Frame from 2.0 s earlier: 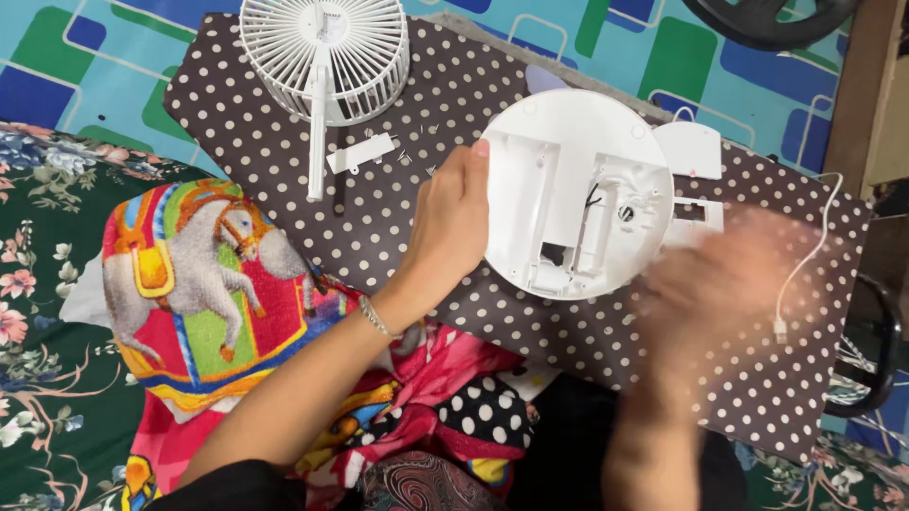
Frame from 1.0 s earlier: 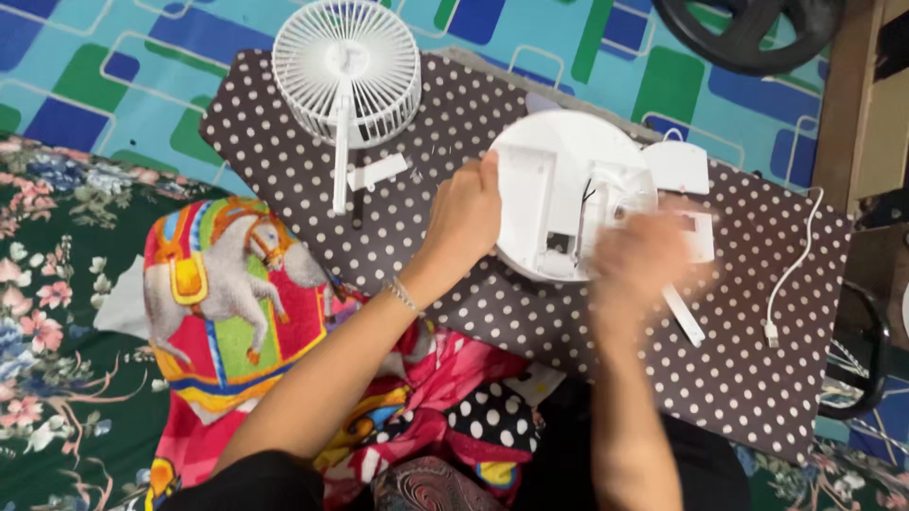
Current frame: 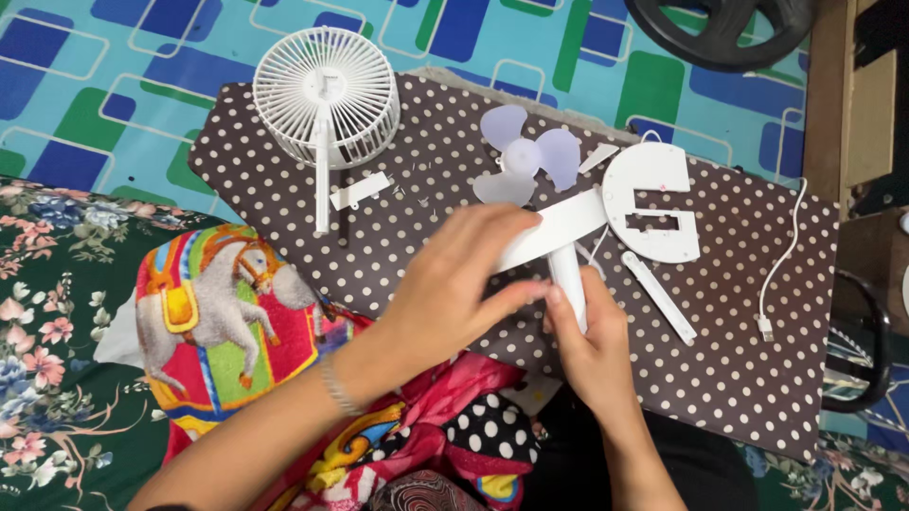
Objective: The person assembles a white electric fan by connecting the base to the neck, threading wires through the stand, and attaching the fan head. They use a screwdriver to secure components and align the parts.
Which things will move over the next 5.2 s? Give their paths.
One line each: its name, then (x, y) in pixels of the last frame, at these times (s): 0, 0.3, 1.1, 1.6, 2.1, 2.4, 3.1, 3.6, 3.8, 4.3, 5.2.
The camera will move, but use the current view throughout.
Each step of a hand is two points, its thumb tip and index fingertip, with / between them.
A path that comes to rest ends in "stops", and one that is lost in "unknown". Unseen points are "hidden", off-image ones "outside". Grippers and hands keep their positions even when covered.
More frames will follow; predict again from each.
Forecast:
round white fan base: (547, 231) (529, 244) (533, 252) (535, 255) (563, 265) (553, 271) (559, 263) (568, 265) (571, 260) (579, 263) (588, 279)
white fan neck tube with hinge: (567, 281) (570, 255) (533, 231) (533, 233) (551, 231) (558, 258) (567, 265) (598, 263) (599, 261) (603, 263) (604, 294)
left hand: (536, 286)/(522, 216) (551, 220)/(517, 198) (518, 198)/(497, 203) (524, 197)/(499, 204) (558, 288)/(533, 252) (544, 328)/(535, 260) (540, 259)/(567, 225) (546, 258)/(562, 232) (545, 256)/(565, 229) (561, 251)/(572, 228) (550, 282)/(570, 246)
right hand: (557, 289)/(552, 297) (570, 267)/(570, 280) (522, 254)/(548, 262) (527, 248)/(544, 277) (563, 294)/(543, 291) (569, 301)/(556, 324) (593, 305)/(601, 272) (614, 282)/(635, 265) (620, 281)/(635, 277) (620, 288)/(624, 285) (617, 300)/(630, 299)

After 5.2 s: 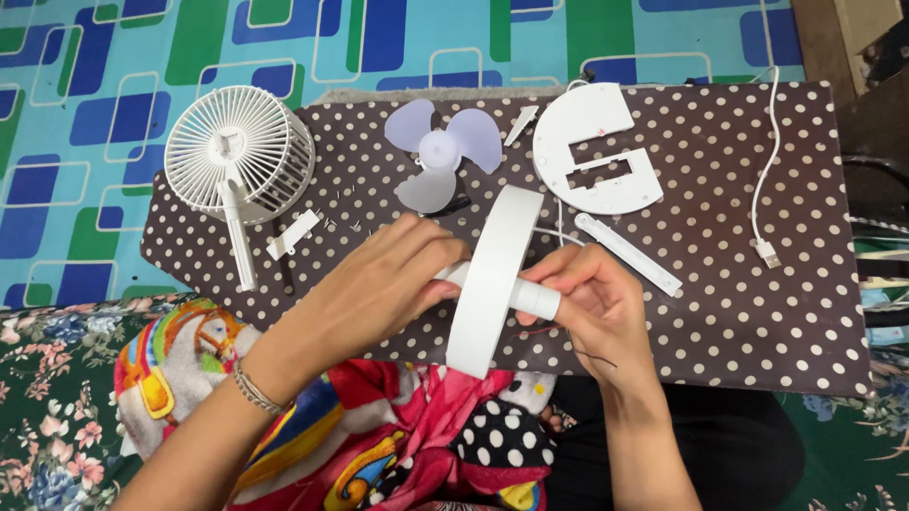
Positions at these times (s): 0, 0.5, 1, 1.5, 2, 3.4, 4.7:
round white fan base: (494, 281) (496, 288) (496, 289) (501, 296) (507, 293) (446, 275) (406, 288)
white fan neck tube with hinge: (517, 292) (519, 308) (519, 307) (527, 320) (486, 287) (396, 272) (393, 271)
black-handled screwdriver: (443, 212) (443, 212) (443, 212) (443, 212) (443, 212) (443, 212) (636, 174)
left hand: (452, 296)/(457, 255) (451, 302)/(461, 273) (458, 307)/(465, 273) (465, 317)/(470, 284) (436, 311)/(454, 243) (364, 294)/(373, 247) (381, 302)/(361, 249)
right hand: (540, 293)/(553, 288) (536, 317)/(530, 286) (528, 305)/(530, 289) (530, 318)/(529, 299) (548, 304)/(547, 292) (547, 197)/(546, 167) (657, 248)/(650, 198)

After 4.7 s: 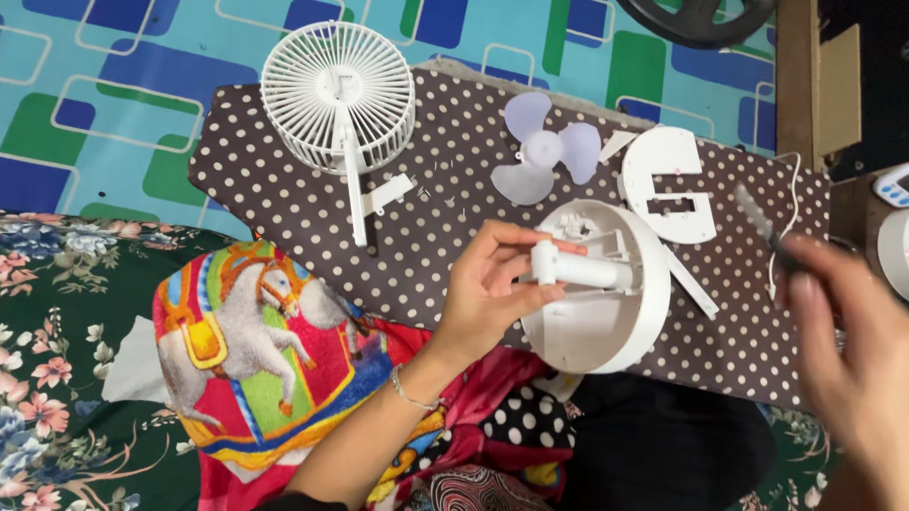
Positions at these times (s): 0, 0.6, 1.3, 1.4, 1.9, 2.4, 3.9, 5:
round white fan base: (596, 287) (615, 304) (625, 309) (627, 309) (626, 307) (616, 307) (629, 303) (595, 295)
white fan neck tube with hinge: (582, 270) (605, 279) (617, 289) (616, 288) (619, 285) (602, 276) (606, 300) (524, 282)
black-handled screwdriver: (770, 234) (611, 348) (585, 335) (574, 330) (571, 318) (705, 370) (716, 301) (621, 294)
left hand: (559, 294)/(543, 243) (564, 294)/(563, 246) (574, 299)/(571, 253) (572, 296)/(571, 245) (567, 290)/(563, 249) (545, 281)/(548, 242) (569, 310)/(572, 259) (493, 279)/(483, 236)
right hand: (795, 290)/(789, 255) (630, 387)/(645, 370) (590, 375)/(592, 355) (581, 371)/(570, 356) (571, 355)/(555, 346) (723, 374)/(694, 381) (642, 320)/(703, 320) (620, 348)/(645, 290)

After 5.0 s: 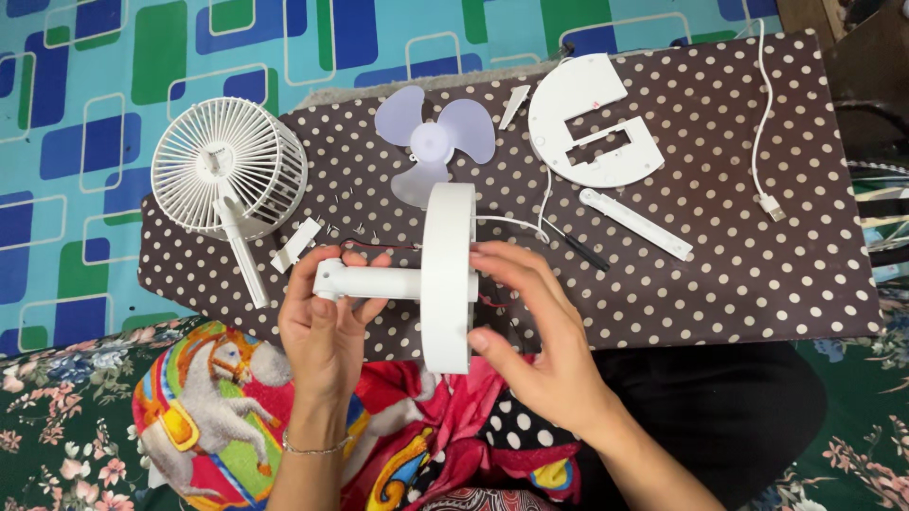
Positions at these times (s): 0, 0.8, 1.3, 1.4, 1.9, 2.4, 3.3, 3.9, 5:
round white fan base: (447, 278) (446, 286) (444, 294) (442, 292) (438, 288) (439, 288) (435, 289) stops
white fan neck tube with hinge: (386, 282) (412, 289) (417, 297) (415, 294) (411, 291) (412, 293) (406, 293) (402, 291) (400, 287)
slim white extension rod: (636, 224) (636, 224) (636, 224) (636, 224) (636, 224) (636, 224) (693, 241) (601, 279) (573, 285)
left hand: (323, 297)/(335, 249) (358, 298)/(372, 250) (376, 320)/(381, 276) (374, 316)/(381, 279) (356, 309)/(371, 265) (373, 316)/(381, 273) (365, 312)/(375, 269) stops
right hand: (472, 333)/(477, 262) (479, 313)/(475, 282) (490, 314)/(484, 280) (488, 315)/(483, 281) (502, 308)/(499, 277) (502, 320)/(501, 274) (658, 264)/(715, 195) (586, 273)/(659, 237) (576, 282)/(618, 268)

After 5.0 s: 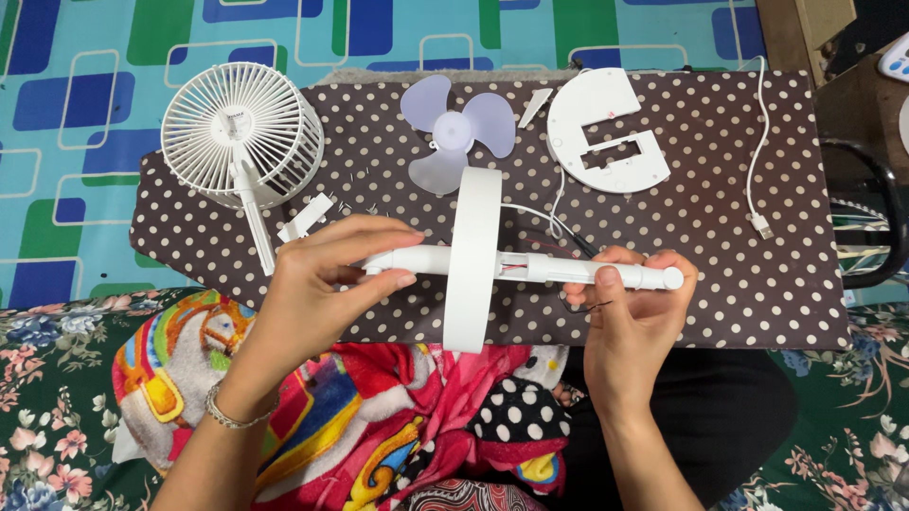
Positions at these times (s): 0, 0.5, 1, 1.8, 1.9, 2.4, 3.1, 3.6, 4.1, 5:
round white fan base: (473, 260) (471, 261) (479, 265) (479, 261) (483, 261) (481, 264) (482, 265) (481, 266) (486, 261) (494, 266)
left hand: (405, 277)/(416, 235) (402, 277)/(414, 237) (416, 285)/(423, 245) (419, 276)/(428, 244) (423, 276)/(434, 247) (423, 272)/(437, 248) (438, 282)/(441, 248) (441, 285)/(439, 242) (410, 285)/(406, 217) (406, 285)/(415, 233)
right hand: (606, 271)/(647, 260) (601, 265)/(640, 253) (594, 263)/(627, 250) (580, 260)/(623, 252) (575, 261)/(620, 252) (567, 271)/(612, 260) (564, 280)/(618, 271) (537, 292)/(613, 261) (556, 279)/(618, 257) (555, 279)/(615, 261)

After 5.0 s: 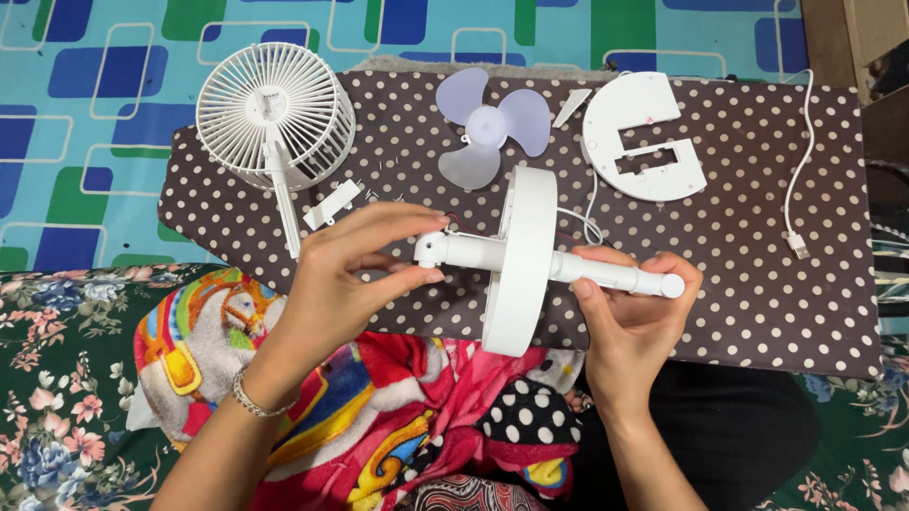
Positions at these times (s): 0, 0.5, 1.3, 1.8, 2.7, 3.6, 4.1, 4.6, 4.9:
slim white extension rod: (626, 278) (628, 278) (624, 276) (628, 272) (626, 267) stops
left hand: (431, 275)/(443, 223) (438, 273)/(445, 216) (441, 274)/(445, 214) (427, 269)/(450, 228) (432, 275)/(435, 219) (434, 277)/(432, 219) (433, 272)/(429, 219) (431, 264)/(430, 213) (426, 260)/(424, 210)
right hand: (580, 278)/(644, 264) (583, 282)/(645, 265) (581, 282)/(642, 261) (581, 279)/(645, 255) (581, 276)/(643, 248) (581, 276)/(642, 250) (601, 272)/(643, 251) (604, 264)/(643, 244) (604, 262)/(639, 250)

